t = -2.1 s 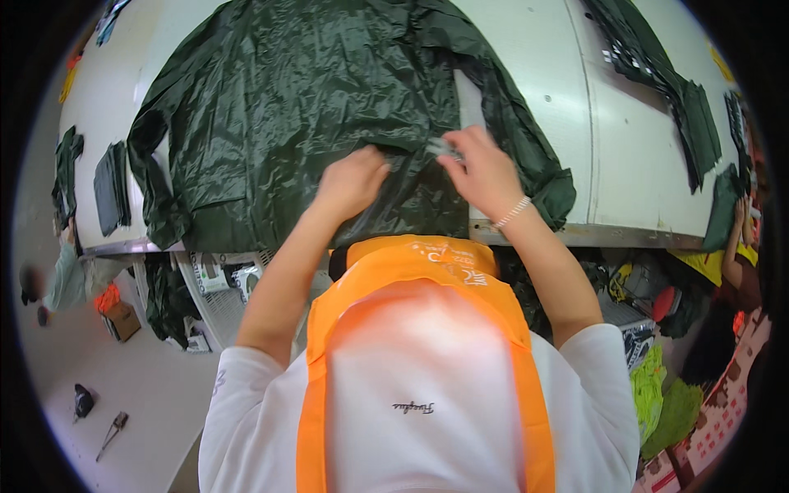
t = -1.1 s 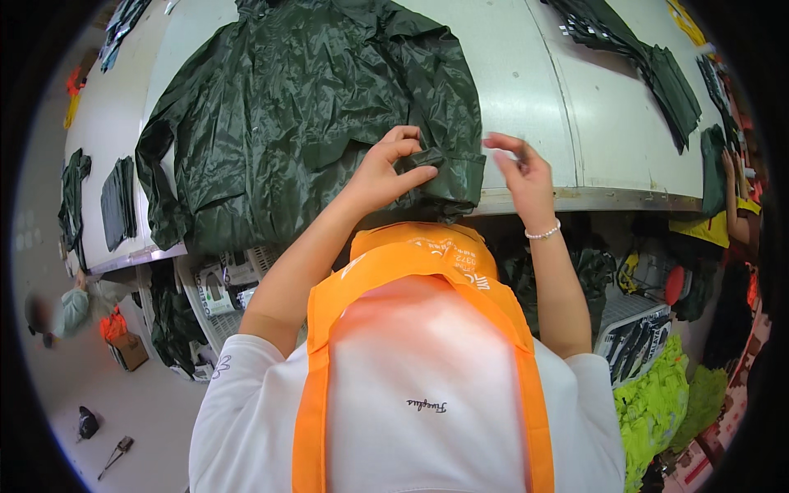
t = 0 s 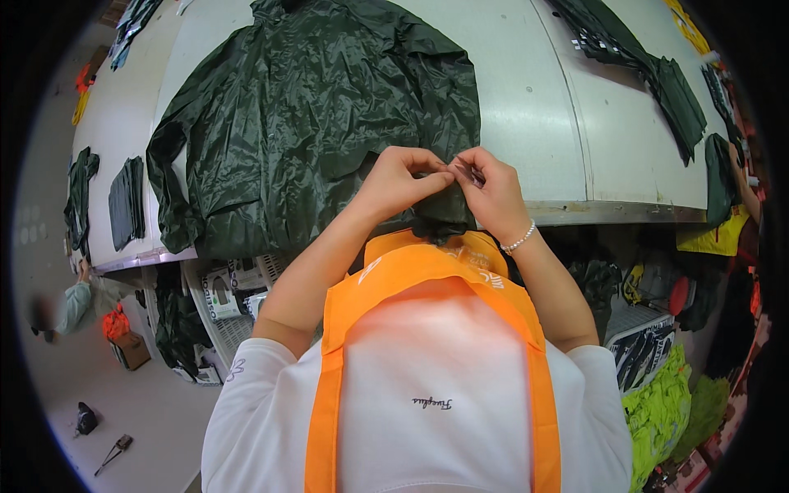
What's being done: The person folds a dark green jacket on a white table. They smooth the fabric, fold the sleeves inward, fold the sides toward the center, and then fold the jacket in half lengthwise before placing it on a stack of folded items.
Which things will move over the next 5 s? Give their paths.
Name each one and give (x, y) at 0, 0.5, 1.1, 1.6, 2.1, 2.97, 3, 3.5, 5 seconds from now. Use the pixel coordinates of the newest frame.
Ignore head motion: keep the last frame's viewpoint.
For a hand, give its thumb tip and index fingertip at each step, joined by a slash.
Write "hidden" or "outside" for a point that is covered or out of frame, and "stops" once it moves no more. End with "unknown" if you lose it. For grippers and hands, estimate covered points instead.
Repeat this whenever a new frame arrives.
small thread snips: (473, 175) (471, 172) (469, 166) (470, 164) (494, 156) (531, 137) (531, 142) (526, 181) (520, 120)
left hand: (442, 179)/(446, 173) (438, 160)/(437, 159) (436, 150)/(436, 149) (440, 148)/(438, 149) (390, 161)/(385, 165) (429, 141)/(431, 133) (427, 140)/(430, 131) (428, 117)/(430, 113) (467, 128)/(475, 111)
right hand: (453, 171)/(457, 164) (465, 177)/(470, 168) (461, 171)/(465, 162) (460, 170)/(465, 162) (472, 162)/(476, 151) (523, 128)/(520, 135) (521, 134)/(520, 137) (514, 168)/(508, 160) (491, 114)/(486, 125)

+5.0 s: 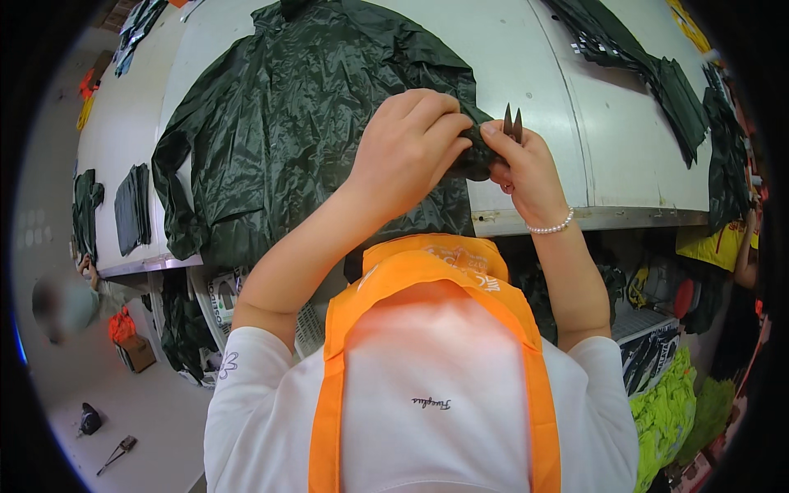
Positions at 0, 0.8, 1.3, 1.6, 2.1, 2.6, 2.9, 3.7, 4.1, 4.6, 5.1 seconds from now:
small thread snips: (513, 129) (505, 157) (504, 178) (503, 178) (496, 182) (495, 189) (545, 150) (561, 149) (568, 149) (593, 140) (565, 181)
left hand: (458, 140)/(466, 123) (467, 157)/(467, 150) (479, 163)/(478, 157) (475, 161)/(474, 154) (418, 155)/(417, 149) (396, 198)/(392, 162) (453, 173)/(449, 134) (444, 134)/(434, 125) (439, 112)/(459, 143) (431, 125)/(413, 144) (444, 121)/(439, 111)
right hand: (483, 124)/(479, 136) (489, 155)/(488, 166) (499, 181)/(505, 175) (494, 177)/(499, 175) (478, 192)/(490, 181) (468, 203)/(473, 187) (529, 146)/(511, 138) (463, 187)/(471, 171) (527, 146)/(532, 135) (574, 132)/(580, 106) (520, 183)/(540, 164)

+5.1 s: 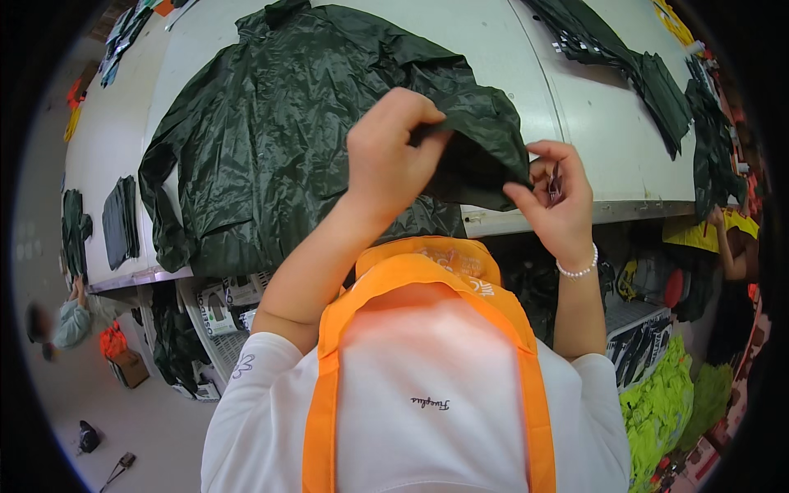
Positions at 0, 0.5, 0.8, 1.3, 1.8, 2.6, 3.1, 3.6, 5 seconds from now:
dark green rain jacket: (303, 136) (307, 133) (311, 133) (303, 135) (282, 143) (281, 163) (256, 138) (280, 185) (239, 197)
small thread snips: (554, 182) (579, 196) (527, 172) (512, 165) hidden hidden hidden hidden (288, 264)
left hand: (435, 126)/(431, 117) (475, 155)/(466, 146) (479, 168)/(477, 162) (477, 170)/(472, 166) (495, 188)/(486, 172) (271, 233)/(247, 208) (273, 243)/(256, 210) (270, 185)/(252, 156) (286, 260)/(287, 256)
right hand: (510, 186)/(529, 167) (555, 183)/(566, 176) (525, 181)/(529, 173) (512, 177)/(518, 169) (530, 170)/(535, 156) (413, 223)/(408, 191) (362, 241)/(354, 211) (340, 155)/(339, 137) (287, 268)/(288, 257)

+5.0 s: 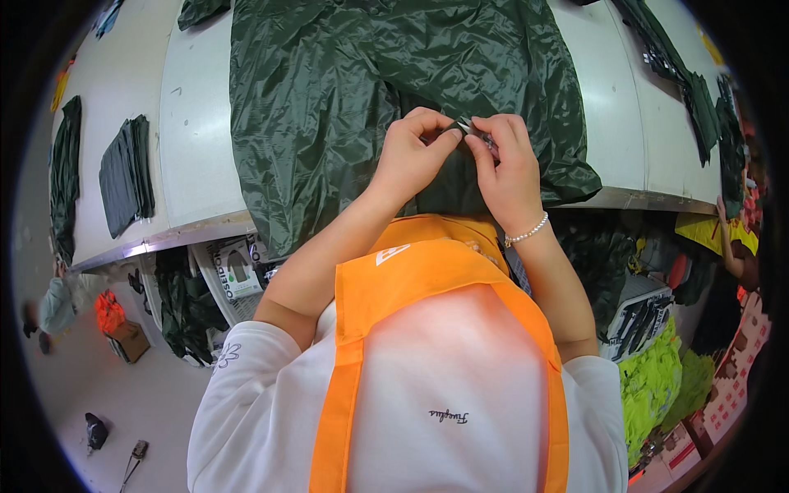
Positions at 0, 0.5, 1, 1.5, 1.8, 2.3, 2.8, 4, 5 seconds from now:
dark green rain jacket: (401, 49) (392, 65) (384, 103) (371, 97) (364, 96) (378, 94) (424, 44) outside (630, 331)
small thread snips: (477, 133) (479, 135) (476, 166) (411, 173) (415, 173) (437, 162) (657, 127) (657, 87) (657, 87)
left hand: (457, 134)/(454, 132) (428, 148)/(422, 114) (404, 212)/(401, 204) (380, 182)/(375, 175) (383, 188)/(378, 180) (390, 184)/(390, 175) (395, 265)/(382, 260) (497, 27)/(484, 16) (459, 481)/outside
right hand: (472, 139)/(478, 125) (462, 141)/(466, 129) (455, 172)/(459, 171) (406, 187)/(407, 168) (408, 189)/(409, 174) (428, 172)/(428, 161) (656, 130)/(659, 124) (547, 68)/(529, 66) (693, 312)/(707, 294)

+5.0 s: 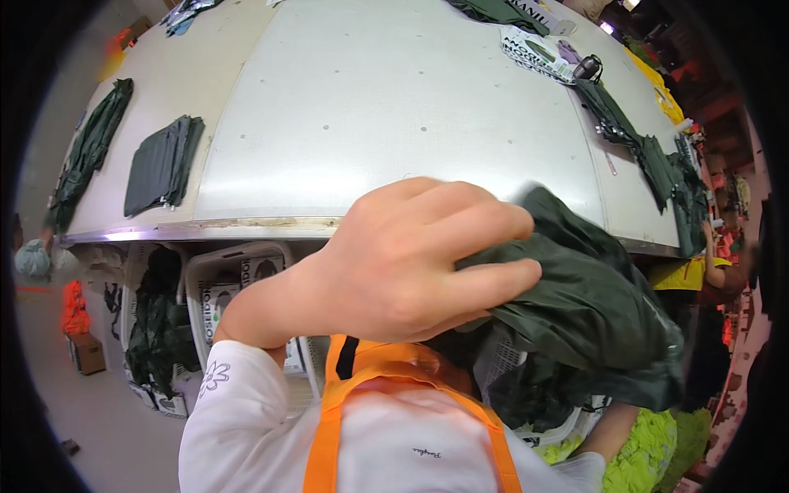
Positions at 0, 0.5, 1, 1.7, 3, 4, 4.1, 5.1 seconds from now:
dark green rain jacket: (579, 302) (419, 117) (365, 149) (357, 157) (343, 158) (460, 151) (460, 151) (451, 180)
left hand: (472, 285)/(512, 259) (239, 283)/(250, 266) (309, 199)/(290, 176) (246, 163)/(226, 148) (207, 246)/(200, 249) (368, 192)/(359, 163) (376, 184)/(366, 156) (437, 146)/(420, 120)
right hand: (650, 314)/(661, 298) outside (442, 130)/(451, 106) (448, 122)/(450, 103) (380, 152)/(373, 131) (578, 62)/(583, 61) (576, 57)/(580, 55) (606, 236)/(603, 237)

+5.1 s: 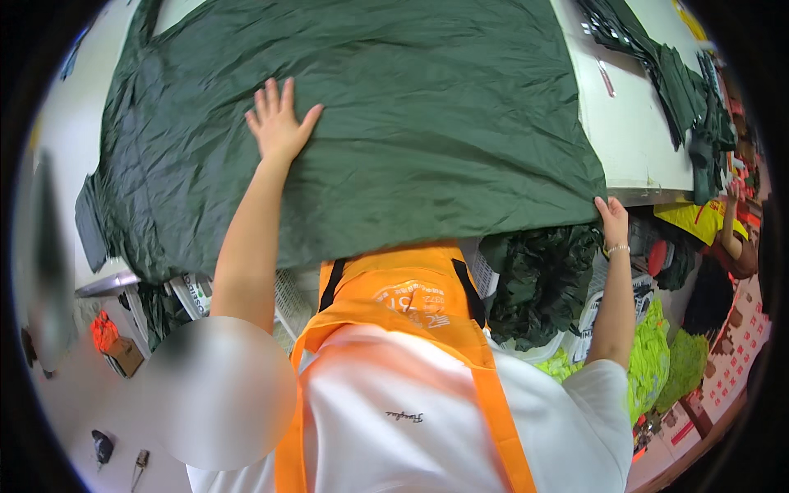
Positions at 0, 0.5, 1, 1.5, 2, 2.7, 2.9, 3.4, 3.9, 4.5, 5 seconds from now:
dark green rain jacket: (364, 129) (274, 136) (270, 150) (245, 93) (261, 107) (239, 117) (232, 116) (226, 122) (237, 107) (230, 104) (274, 92)
left hand: (317, 108)/(287, 80) (166, 282)/(171, 283) (148, 285)/(164, 279) (92, 233)/(95, 220) (130, 209)/(125, 215) (132, 200)/(129, 208) (134, 196)/(131, 204) (123, 212)/(115, 204) (130, 222)/(128, 227) (122, 224)/(113, 215) (190, 146)/(173, 119)
right hand: (595, 197)/(593, 195) (519, 202)/(503, 209) (531, 215)/(532, 236) (493, 9)/(495, 20) (396, 70)/(400, 42) (265, 150)/(273, 143) (242, 163)/(239, 133) (195, 284)/(216, 278) (192, 232)/(219, 248) (348, 52)/(374, 44) (378, 57)/(400, 70)

